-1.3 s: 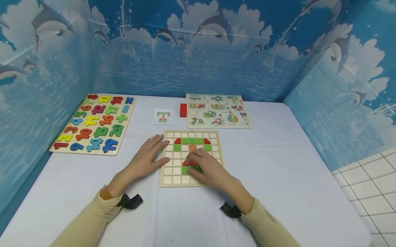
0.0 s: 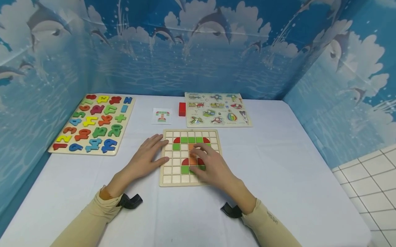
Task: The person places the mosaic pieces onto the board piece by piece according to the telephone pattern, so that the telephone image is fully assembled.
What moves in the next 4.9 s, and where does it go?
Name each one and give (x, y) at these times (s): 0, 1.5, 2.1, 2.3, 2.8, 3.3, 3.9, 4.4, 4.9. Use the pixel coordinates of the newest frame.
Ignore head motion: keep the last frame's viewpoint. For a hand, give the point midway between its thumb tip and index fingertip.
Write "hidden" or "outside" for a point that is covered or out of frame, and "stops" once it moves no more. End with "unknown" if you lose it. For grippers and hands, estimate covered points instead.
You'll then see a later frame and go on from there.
right hand: (196, 161) (200, 157) (197, 153) (195, 154) (198, 157) (201, 154) (204, 148) (209, 147) (209, 150)

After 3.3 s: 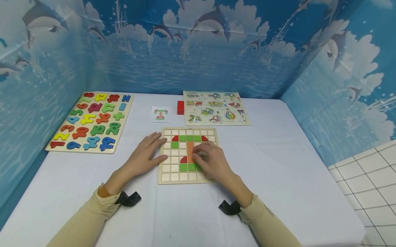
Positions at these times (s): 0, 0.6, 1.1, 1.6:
right hand: (200, 153) (203, 146) (207, 145) (207, 149)

